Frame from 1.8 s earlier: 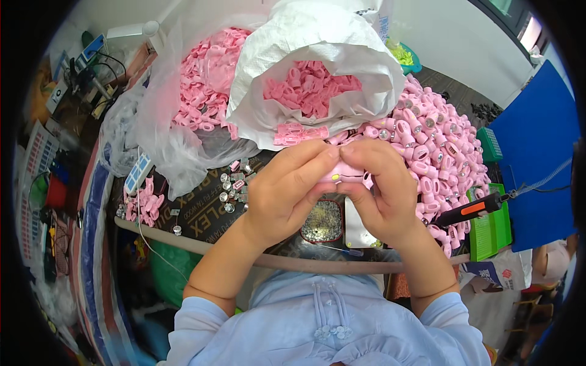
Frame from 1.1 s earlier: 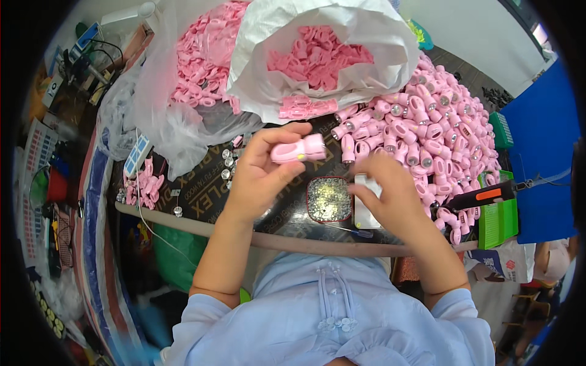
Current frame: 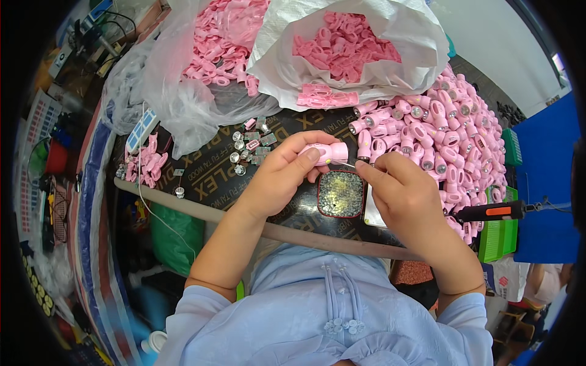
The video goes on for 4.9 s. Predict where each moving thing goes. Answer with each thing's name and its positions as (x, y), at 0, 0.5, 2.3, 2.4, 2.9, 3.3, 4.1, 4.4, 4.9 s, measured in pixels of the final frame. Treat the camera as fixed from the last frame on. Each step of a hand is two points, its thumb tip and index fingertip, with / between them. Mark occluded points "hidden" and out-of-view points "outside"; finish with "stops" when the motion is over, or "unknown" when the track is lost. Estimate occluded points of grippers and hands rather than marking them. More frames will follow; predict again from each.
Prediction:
pink flashlight body with yellow switch: (325, 156) (318, 140) (303, 149) (303, 150) (299, 152) (296, 148) (302, 151) (300, 149) (288, 142)
pink flashlight cover shell: (325, 150) (316, 135) (301, 145) (301, 146) (297, 148) (294, 144) (300, 148) (298, 146) (286, 139)
small blue screwdriver: (353, 167) (341, 152) (324, 157) (324, 157) (316, 160) (308, 157) (312, 161) stops
left hand: (316, 150)/(332, 139) (310, 139)/(322, 124) (302, 154)/(304, 137) (302, 154)/(304, 136) (296, 155)/(294, 139) (289, 153)/(289, 138) (298, 155)/(296, 139) (297, 153)/(296, 137) (280, 143)/(282, 129)
right hand: (380, 184)/(364, 167) (357, 180)/(349, 153) (339, 181)/(329, 160) (337, 181)/(328, 160) (324, 175)/(319, 161) (314, 171)/(311, 160) (324, 178)/(318, 164) stops

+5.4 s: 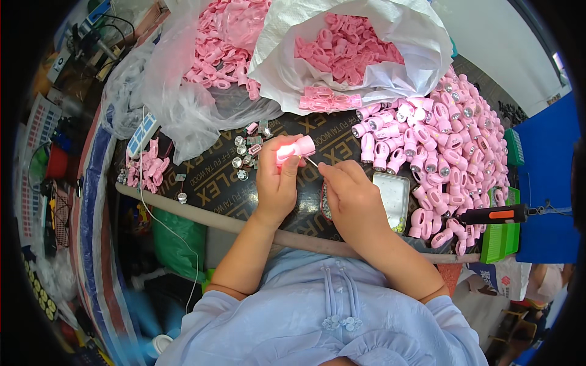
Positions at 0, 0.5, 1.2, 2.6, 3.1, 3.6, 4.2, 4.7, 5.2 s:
pink flashlight body with yellow switch: (296, 152) (304, 153) (298, 152) (323, 166) (326, 173) (318, 174) (303, 167) (306, 162) (311, 164)
pink flashlight cover shell: (295, 148) (302, 151) (296, 149) (318, 163) (321, 170) (315, 172) (314, 161) (333, 146) (337, 135)
small blue screwdriver: (317, 166) (313, 157) (312, 159) hidden (326, 149) stops
left hand: (295, 154)/(294, 140) (306, 161)/(299, 143) (297, 159)/(290, 141) (311, 176)/(314, 148) (315, 183)/(324, 160) (314, 179)/(321, 163) (300, 172)/(306, 158) (296, 170)/(300, 150) (302, 169)/(306, 153)
right hand: (330, 187)/(323, 170) (325, 182)/(320, 162) (319, 175)/(317, 159) (331, 174)/(330, 156) (322, 183)/(316, 154) (319, 182)/(308, 161) (309, 175)/(310, 148) (339, 144)/(337, 125) (341, 161)/(333, 161)

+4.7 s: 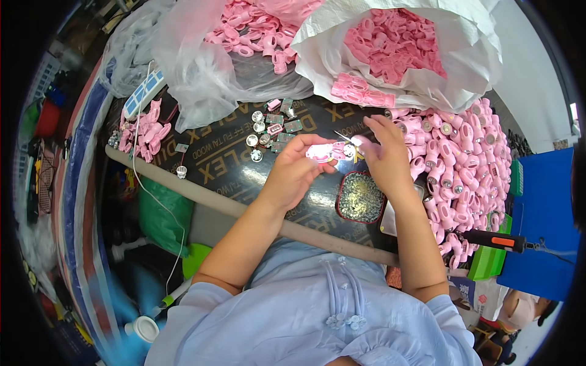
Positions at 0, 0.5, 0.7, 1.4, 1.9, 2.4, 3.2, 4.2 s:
pink flashlight body with yellow switch: (330, 153) (337, 157) (336, 161) (337, 162) (337, 162) (336, 160) (336, 160) (320, 154)
pink flashlight cover shell: (363, 143) (370, 132) (370, 132) (370, 132) (370, 132) (370, 132) (370, 132) (365, 136)
left hand: (318, 160)/(325, 139) (328, 161)/(334, 144) (333, 163)/(334, 149) (332, 162)/(338, 152) (338, 167)/(340, 158) (338, 165)/(337, 154) (339, 163)/(335, 153) (320, 155)/(321, 145)
right hand: (365, 141)/(367, 120) (368, 160)/(360, 158) (364, 165)/(357, 160) (362, 163)/(356, 157) (356, 164)/(353, 163) (348, 165)/(351, 163) (346, 164)/(349, 163) (368, 143)/(361, 135)

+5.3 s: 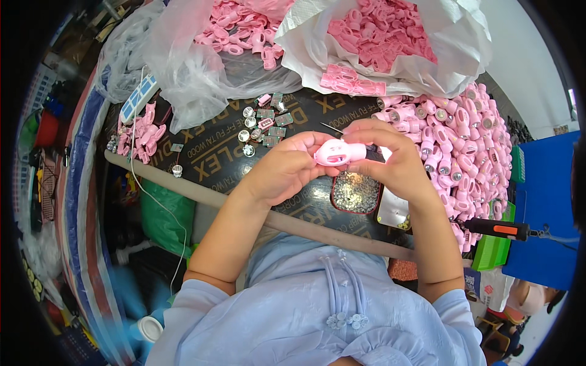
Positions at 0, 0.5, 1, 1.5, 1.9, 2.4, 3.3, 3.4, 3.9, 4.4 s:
pink flashlight body with yellow switch: (339, 156) (339, 154) (339, 150) (332, 149) (332, 148) (333, 146) (340, 146) (345, 146) (362, 146) (362, 155)
pink flashlight cover shell: (340, 152) (340, 149) (339, 146) (332, 145) (333, 144) (333, 141) (341, 142) (345, 142) (363, 142) (364, 151)
left hand: (321, 157)/(337, 141) (330, 161)/(339, 140) (331, 159)/(335, 134) (322, 157)/(329, 131) (323, 153)/(330, 127) (321, 149)/(327, 124) (321, 146)/(330, 123) (315, 137)/(326, 116) (309, 158)/(331, 136) (301, 151)/(305, 145)
right hand: (354, 165)/(351, 139) (346, 168)/(344, 142) (347, 166)/(348, 138) (339, 167)/(338, 137) (338, 168)/(339, 139) (348, 158)/(343, 137) (342, 160)/(345, 132) (345, 160)/(348, 132) (361, 159)/(367, 134) (363, 167)/(368, 141)

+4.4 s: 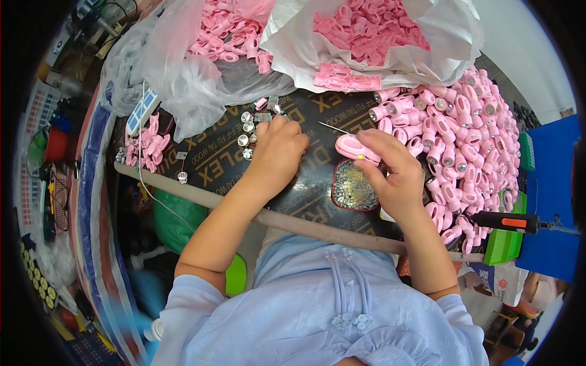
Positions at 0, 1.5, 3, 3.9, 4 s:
pink flashlight body with yellow switch: (358, 151) (350, 148) (335, 154) (335, 159) (335, 159)
pink flashlight cover shell: (358, 147) (350, 144) (336, 150) (336, 155) (335, 155)
left hand: (301, 151)/(303, 145) (322, 158)/(316, 148) (334, 165)/(338, 143) (327, 168)/(341, 141) (326, 168)/(341, 141)
right hand: (360, 163)/(363, 136) (352, 161)/(355, 135) (348, 159)/(344, 143) (350, 176)/(350, 154) (350, 176)/(350, 154)

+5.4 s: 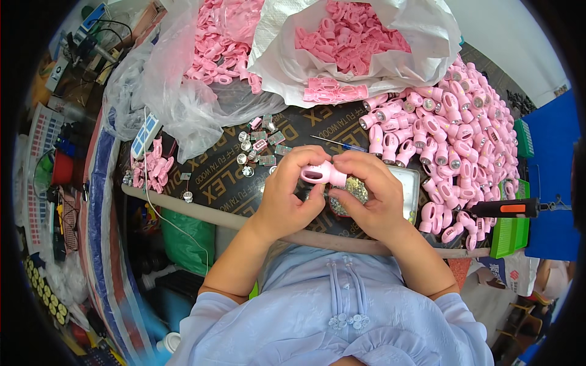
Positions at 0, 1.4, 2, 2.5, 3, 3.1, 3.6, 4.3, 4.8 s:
LED module with circuit board and reflector: hidden hidden hidden hidden (341, 168) (341, 172) (387, 164) (382, 168) (361, 179)
pink flashlight half shell: (255, 83) (255, 83) (255, 83) (255, 83) (255, 83) (255, 83) (253, 83) (323, 182) (359, 190)
left hand: (320, 185)/(320, 158) (327, 183)/(333, 171) (297, 166)/(299, 154) (278, 157)/(290, 146) (334, 175)/(338, 156) (333, 178)/(335, 159) (246, 96)/(247, 88) (314, 183)/(320, 177) (349, 192)/(348, 184)
right hand: (336, 191)/(338, 166) (343, 188)/(347, 166) (496, 118)/(505, 121) (486, 117)/(496, 111) (346, 177)/(345, 153) (345, 179)/(344, 157) (391, 171)/(395, 160) (383, 172)/(387, 158) (372, 190)/(369, 177)

